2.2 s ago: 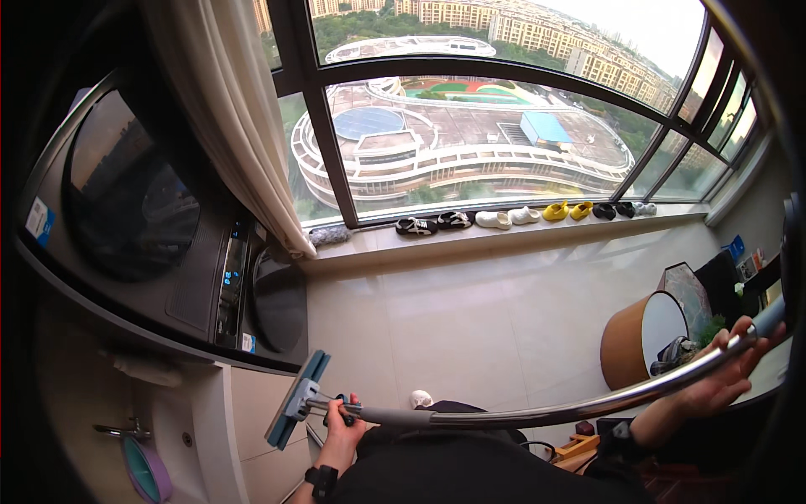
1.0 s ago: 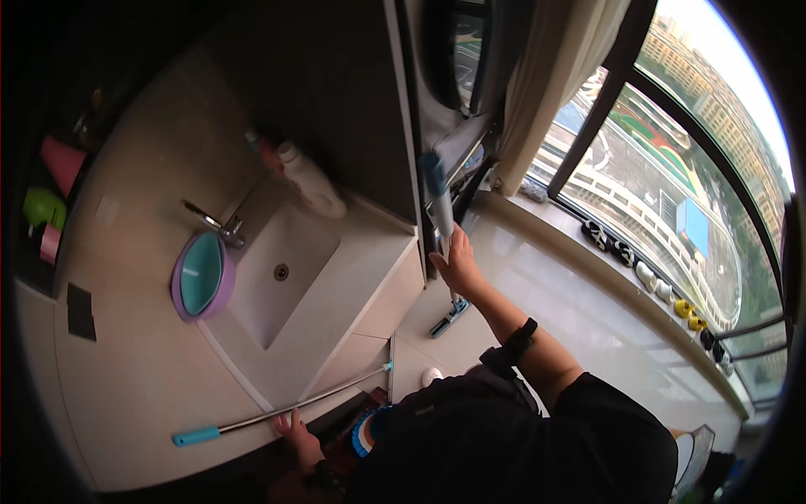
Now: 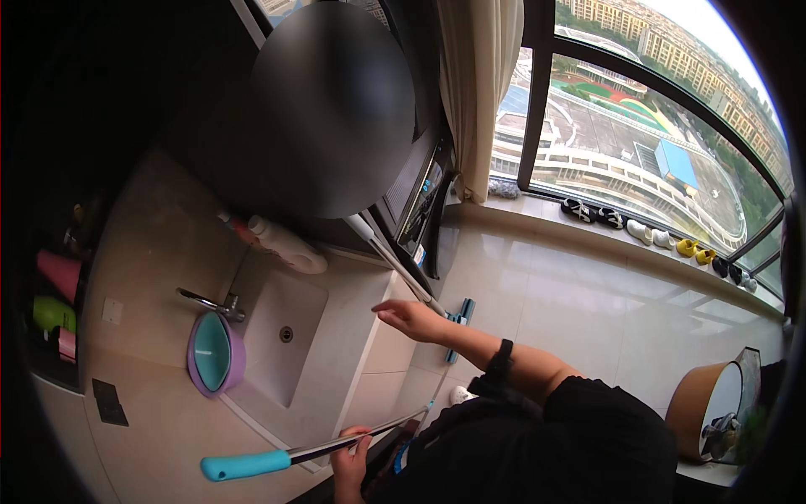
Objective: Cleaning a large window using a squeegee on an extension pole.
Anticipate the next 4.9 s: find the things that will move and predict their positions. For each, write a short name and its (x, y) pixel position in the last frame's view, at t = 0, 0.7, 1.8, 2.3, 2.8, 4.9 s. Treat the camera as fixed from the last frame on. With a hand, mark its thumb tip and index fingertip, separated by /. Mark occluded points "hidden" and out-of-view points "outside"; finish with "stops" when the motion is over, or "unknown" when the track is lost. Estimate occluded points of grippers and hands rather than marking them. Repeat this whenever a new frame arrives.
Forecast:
long squeegee with turquoise grip: (353, 440) (590, 359) (736, 214) (719, 98) (709, 51) (631, 179)
left hand: (371, 437)/(366, 431) (532, 357)/(531, 344) (735, 294)/(735, 290) (717, 191)/(718, 152) (617, 197)/(618, 198) (681, 229)/(676, 229)
right hand: (382, 316)/(376, 307) (687, 356)/(678, 348) (675, 425)/(670, 414) (691, 272)/(699, 257) (697, 204)/(706, 191) (618, 402)/(620, 393)

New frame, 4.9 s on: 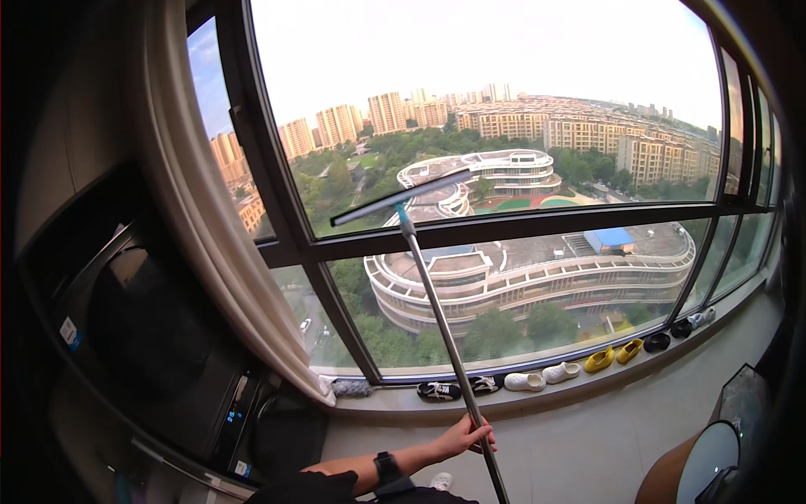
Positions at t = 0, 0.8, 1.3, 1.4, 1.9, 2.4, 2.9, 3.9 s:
long squeegee with turquoise grip: (453, 359) (433, 184) (463, 236) (481, 266) (536, 361) (675, 210) hidden hidden
left hand: (489, 428)/(487, 427) (479, 244)/(461, 209) (525, 299)/(516, 281) (547, 345)/(538, 326) (577, 445)/(565, 435) (645, 379)/(658, 353) (470, 186)/(490, 215) outside
right hand: outside (534, 401)/(536, 383) (566, 465)/(569, 453) (573, 490)/(577, 479) outside (657, 454)/(658, 470) (777, 335)/(765, 356) unknown

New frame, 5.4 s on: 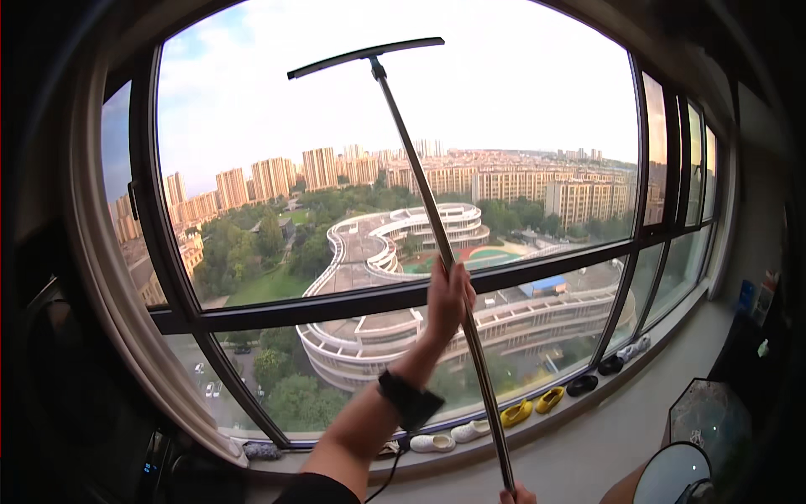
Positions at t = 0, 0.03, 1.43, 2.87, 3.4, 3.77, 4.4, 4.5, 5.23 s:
long squeegee with turquoise grip: (447, 258) (455, 270) (603, 175) (617, 192) (571, 315) (564, 393) (620, 322) (620, 307) (614, 295)
left hand: (459, 258)/(460, 263) (469, 285)/(470, 287) outside (689, 474)/(686, 482) (653, 494)/outside (584, 464)/(590, 469) outside outside outside
right hand: (506, 490)/(506, 497) (511, 502)/outside (647, 389)/(636, 410) (680, 354)/(675, 373) (611, 490)/(611, 495) outside outside (644, 491)/(636, 503) (640, 478)/(628, 496)

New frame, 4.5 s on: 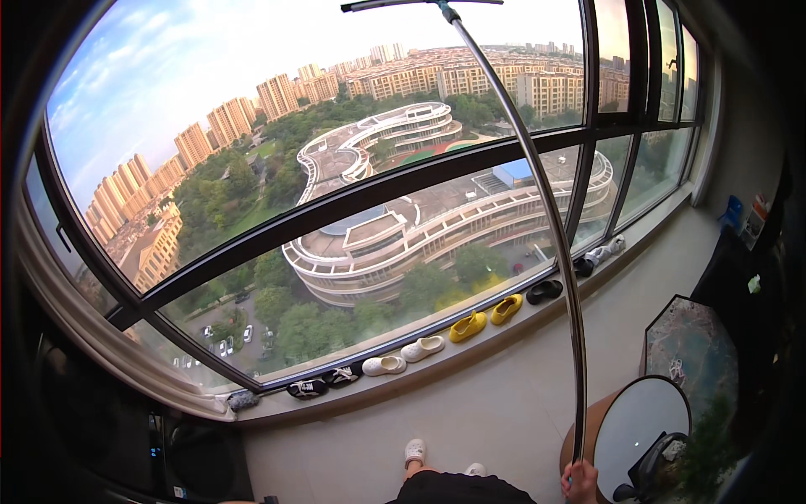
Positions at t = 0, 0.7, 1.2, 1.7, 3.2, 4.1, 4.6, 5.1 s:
long squeegee with turquoise grip: (552, 214) (541, 198) (545, 205) (546, 184) (592, 258) (593, 93) (585, 177) (587, 255)
left hand: outside outside outside (365, 482)/(369, 480) (614, 364)/(620, 338) (612, 239)/(604, 216) (622, 247)/(621, 248) (620, 324)/(619, 332)
right hand: (576, 464)/(569, 473) (571, 448)/(559, 463) (568, 451)/(558, 466) (559, 438)/(549, 448) (600, 463)/(610, 445) (626, 255)/(626, 240) (636, 389)/(634, 373) (640, 440)/(640, 428)

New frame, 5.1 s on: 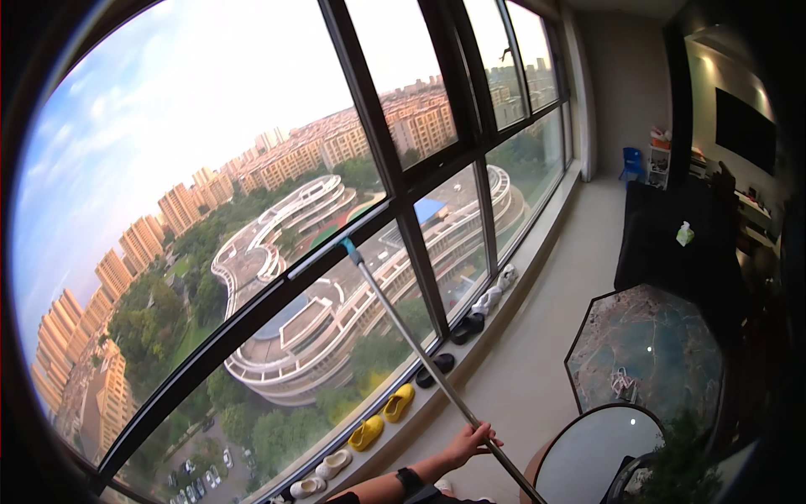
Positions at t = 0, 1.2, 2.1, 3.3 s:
long squeegee with turquoise grip: (424, 359) (557, 195) (576, 138) (587, 128)
left hand: (488, 424)/(490, 431) (567, 294)/(568, 286) (588, 190)/(584, 171) (606, 151)/(601, 144)
right hand: outside (544, 418)/(546, 424) (587, 282)/(586, 289) (618, 216)/(618, 219)

